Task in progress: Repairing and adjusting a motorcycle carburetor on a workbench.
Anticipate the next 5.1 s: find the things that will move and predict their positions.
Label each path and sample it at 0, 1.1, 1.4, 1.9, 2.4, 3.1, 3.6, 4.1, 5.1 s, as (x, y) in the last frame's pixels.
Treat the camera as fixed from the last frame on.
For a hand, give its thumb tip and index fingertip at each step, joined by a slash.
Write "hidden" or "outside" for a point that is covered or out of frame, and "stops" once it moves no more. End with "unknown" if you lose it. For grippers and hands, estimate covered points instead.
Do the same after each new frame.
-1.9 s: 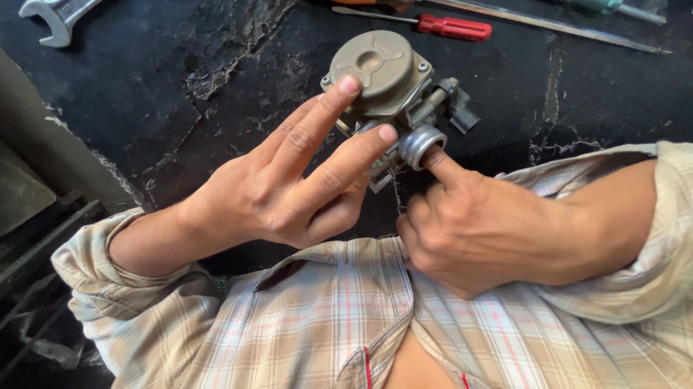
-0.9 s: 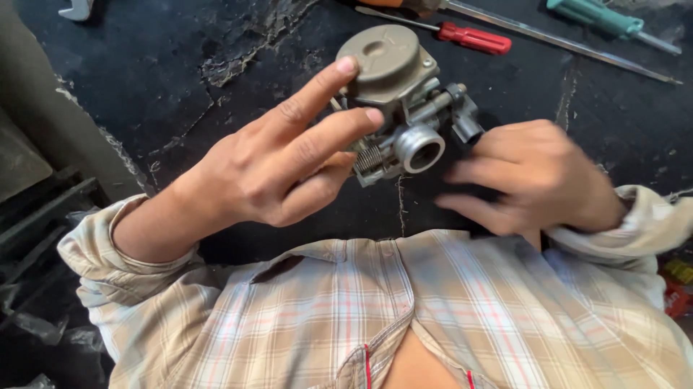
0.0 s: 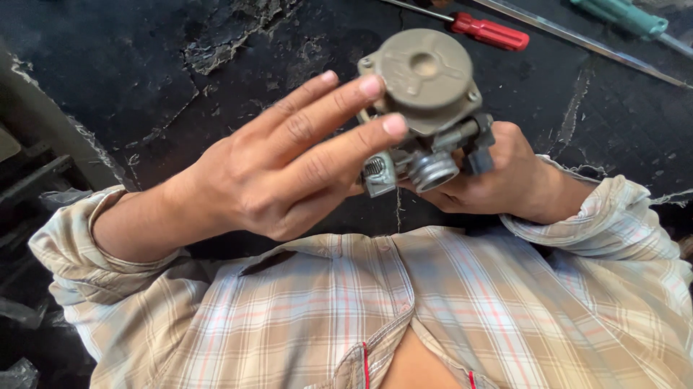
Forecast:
grey metal motorcycle carburetor: (422, 121) (406, 101) (410, 95) (424, 102) (423, 99) (391, 136) (397, 137) (394, 141) (392, 141)
left hand: (351, 172)/(376, 133) (356, 169)/(325, 107) (347, 155)/(307, 115) (336, 146)/(300, 139) (336, 149)/(304, 128) (359, 188)/(332, 132) (368, 206)/(341, 126) (372, 193)/(345, 130) (360, 169)/(325, 109)
right hand: (408, 174)/(399, 152) (416, 176)/(429, 139) (417, 175)/(430, 132) (435, 167)/(441, 147) (419, 170)/(436, 135) (413, 185)/(432, 105) (416, 194)/(430, 121) (412, 199)/(427, 135) (413, 197)/(436, 117)

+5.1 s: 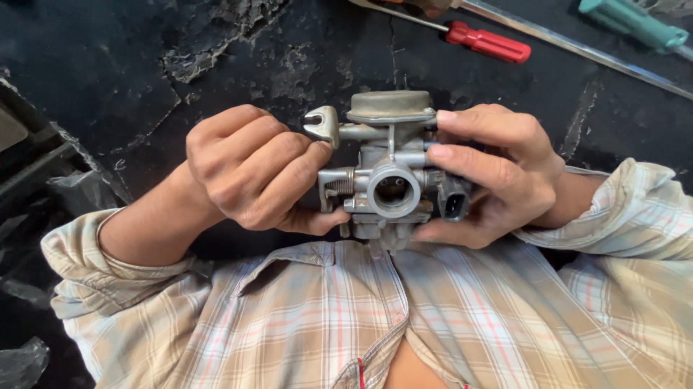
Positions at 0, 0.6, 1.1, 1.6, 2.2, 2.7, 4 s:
grey metal motorcycle carburetor: (390, 173) (377, 184) (375, 186) (370, 212) (371, 209) (374, 206) (368, 195)
left hand: (354, 203)/(318, 139) (343, 217)/(304, 154) (337, 211)/(303, 153) (336, 245)/(285, 187) (335, 235)/(291, 174) (334, 239)/(292, 170) (337, 229)/(294, 161)
right hand: (413, 229)/(438, 150) (406, 234)/(428, 157) (409, 231)/(429, 155) (423, 219)/(425, 165) (422, 235)/(422, 171) (426, 229)/(423, 157) (424, 238)/(416, 165)

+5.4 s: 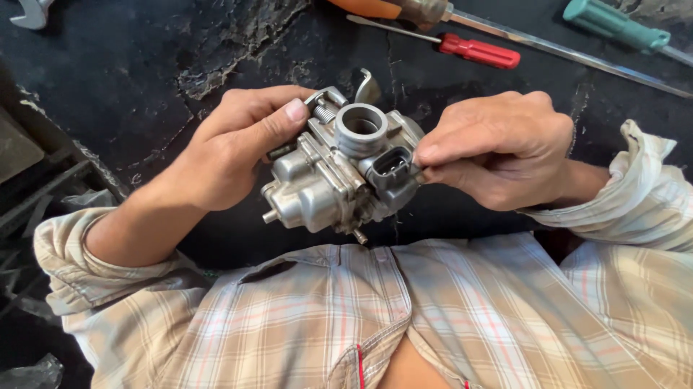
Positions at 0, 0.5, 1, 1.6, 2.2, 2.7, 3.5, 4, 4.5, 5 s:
grey metal motorcycle carburetor: (344, 164) (346, 161) (333, 150) (342, 148) (336, 146) (355, 115) (348, 120) (355, 136) (373, 134) (367, 132)
left hand: (301, 113)/(340, 112) (303, 101)/(330, 99) (272, 49)/(250, 59) (306, 113)/(265, 68) (315, 203)/(260, 105) (319, 185)/(261, 83) (326, 161)/(265, 99) (321, 181)/(255, 118) (344, 215)/(263, 133) (358, 211)/(305, 186)
right hand: (423, 166)/(428, 148) (406, 216)/(406, 125) (381, 203)/(388, 147) (379, 209)/(382, 125) (378, 197)/(381, 128) (389, 139)/(418, 114) (389, 124)/(403, 130) (399, 143)/(408, 99) (386, 153)/(442, 73) (365, 162)/(398, 91)

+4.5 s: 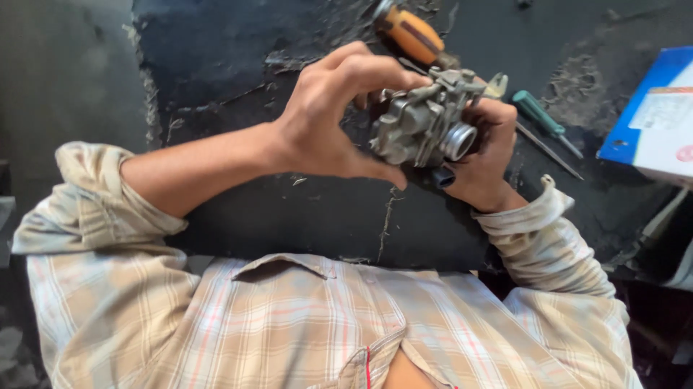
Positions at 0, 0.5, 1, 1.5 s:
grey metal motorcycle carburetor: (431, 124) (431, 119) (424, 113) (408, 120)
left hand: (398, 181)/(405, 81) (404, 184)/(417, 125) (391, 162)/(410, 149) (377, 203)/(382, 155)
right hand: (410, 159)/(470, 101) (396, 161)/(458, 96) (396, 158)/(448, 105) (405, 157)/(429, 119)

